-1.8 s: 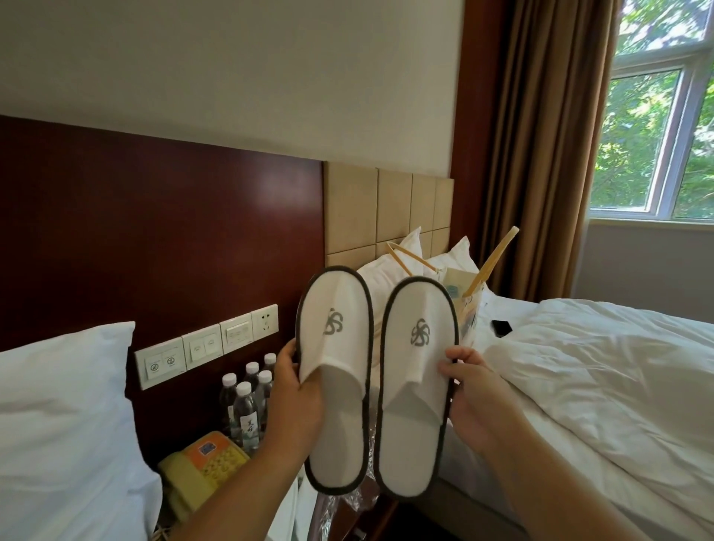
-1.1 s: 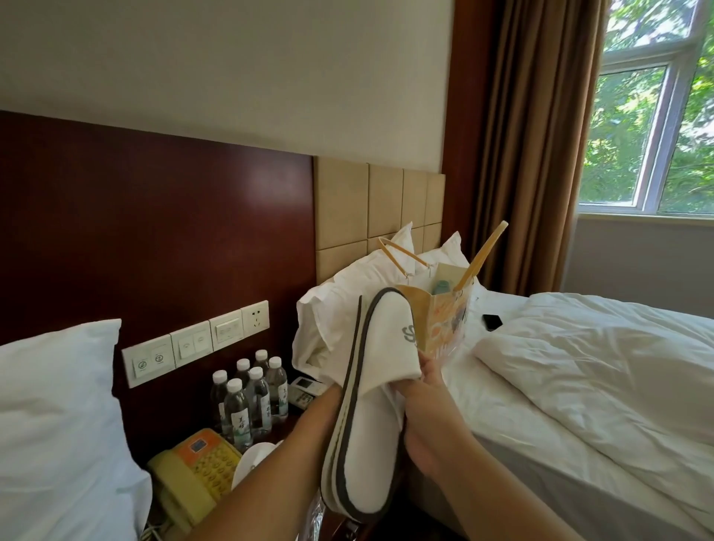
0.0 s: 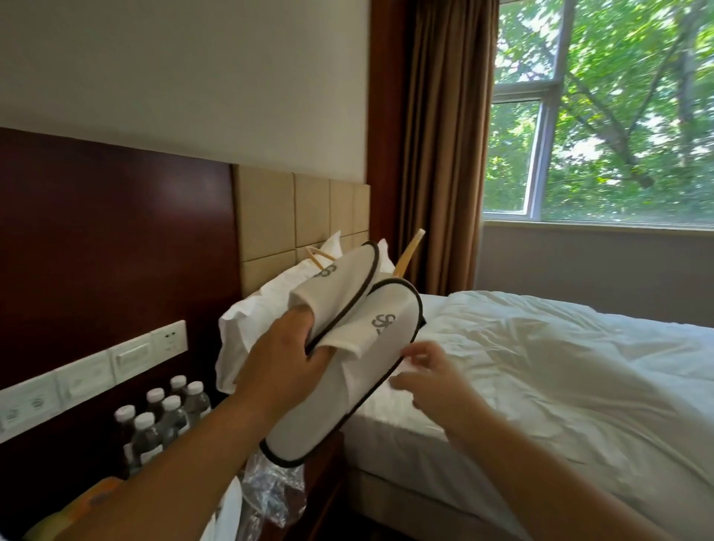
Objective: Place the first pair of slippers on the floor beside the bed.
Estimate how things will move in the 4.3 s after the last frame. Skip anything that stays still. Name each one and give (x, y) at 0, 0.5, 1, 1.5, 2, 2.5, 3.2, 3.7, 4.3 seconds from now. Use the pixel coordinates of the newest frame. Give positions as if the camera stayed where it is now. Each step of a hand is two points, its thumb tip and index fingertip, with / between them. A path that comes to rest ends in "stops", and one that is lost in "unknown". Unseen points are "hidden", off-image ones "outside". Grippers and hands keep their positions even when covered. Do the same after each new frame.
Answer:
white slipper with black trim: (332, 292) (413, 344) (538, 395) (680, 431) outside outside outside outside outside
white slipper with black trim: (344, 374) (384, 404) (457, 411) (553, 437) (606, 474) (608, 449) (626, 488) (641, 505) outside
left hand: (335, 339)/(321, 326) (402, 376)/(412, 364) (490, 392)/(490, 392) (592, 403)/(607, 387) (628, 418)/(639, 396) (672, 480)/(660, 418) (622, 463)/(694, 439) (632, 469)/outside outside
right hand: (388, 376)/(398, 350) (427, 373)/(413, 333) (498, 430)/(480, 388) (619, 471)/(587, 432) (658, 480)/(676, 472) (644, 442)/(631, 428) outside/(679, 432) outside/(673, 447) outside

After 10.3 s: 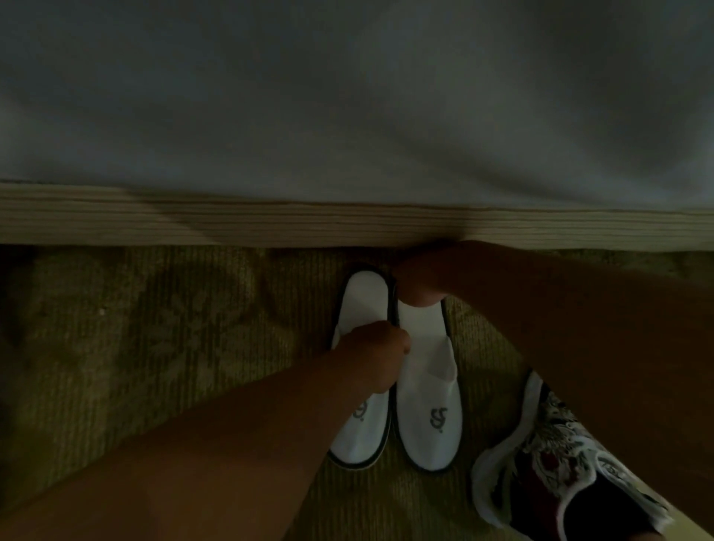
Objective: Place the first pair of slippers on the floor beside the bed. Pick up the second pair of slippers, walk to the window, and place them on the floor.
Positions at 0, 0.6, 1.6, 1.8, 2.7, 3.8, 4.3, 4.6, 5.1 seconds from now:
white slipper with black trim: (427, 379) (453, 429) hidden hidden hidden hidden hidden hidden hidden
white slipper with black trim: (361, 370) (358, 409) hidden hidden hidden hidden hidden hidden hidden
left hand: (388, 358)/(402, 343) (391, 386)/(367, 302) unknown
right hand: (398, 292)/(398, 287) (450, 316)/(462, 328) unknown

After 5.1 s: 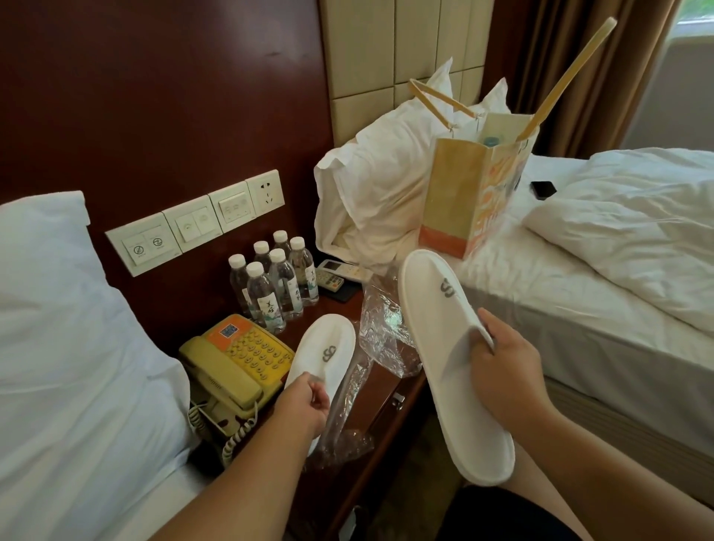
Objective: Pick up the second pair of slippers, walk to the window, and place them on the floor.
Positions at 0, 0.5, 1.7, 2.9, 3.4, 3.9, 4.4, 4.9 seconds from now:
all-white slipper with gray logo: (455, 366) (436, 370) (492, 291) outside outside hidden hidden hidden
all-white slipper with gray logo: (317, 377) (318, 357) (401, 283) (710, 246) outside hidden hidden hidden
left hand: (322, 379)/(323, 380) (318, 346)/(328, 339) (379, 258)/(414, 248) outside outside unknown
right hand: (479, 332)/(481, 304) (459, 334)/(463, 305) (519, 259)/(554, 227) outside outside unknown

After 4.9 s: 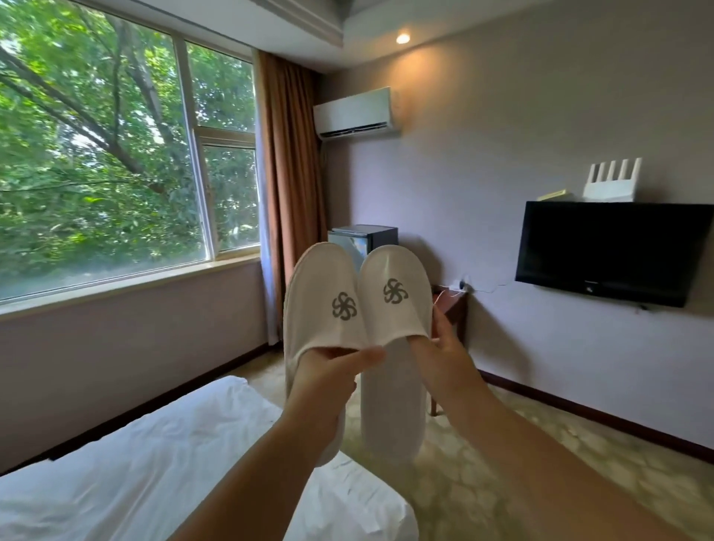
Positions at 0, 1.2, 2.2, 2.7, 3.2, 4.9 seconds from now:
all-white slipper with gray logo: (395, 351) (481, 281) (478, 244) (441, 230) (379, 226) hidden
all-white slipper with gray logo: (322, 348) (449, 282) (456, 243) (425, 227) (369, 230) (243, 248)
left hand: (386, 356)/(374, 343) (475, 274)/(468, 272) (463, 236)/(468, 242) (431, 225)/(435, 227) (373, 227)/(376, 230) (219, 232)/(220, 238)
right hand: (404, 319)/(417, 295) (475, 298)/(467, 283) (464, 254)/(469, 241) (430, 233)/(433, 226) (374, 231)/(376, 221) unknown

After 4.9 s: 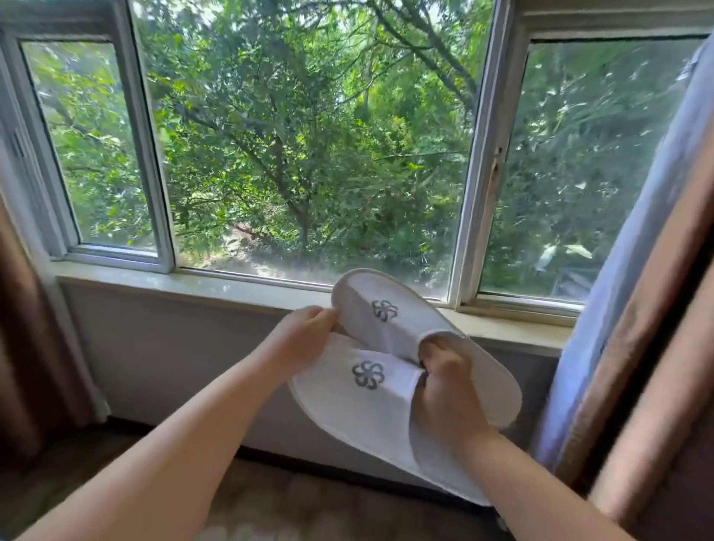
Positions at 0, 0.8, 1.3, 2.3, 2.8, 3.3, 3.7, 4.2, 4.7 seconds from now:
all-white slipper with gray logo: hidden (254, 274) (170, 288) (87, 410) (73, 510) outside outside outside outside
all-white slipper with gray logo: (393, 415) (249, 312) (177, 330) (124, 405) (106, 481) outside outside outside outside
left hand: (333, 312)/(335, 335) (192, 256)/(200, 279) (97, 313)/(106, 327) (18, 439)/(24, 447) (44, 500)/(42, 507) outside outside outside outside

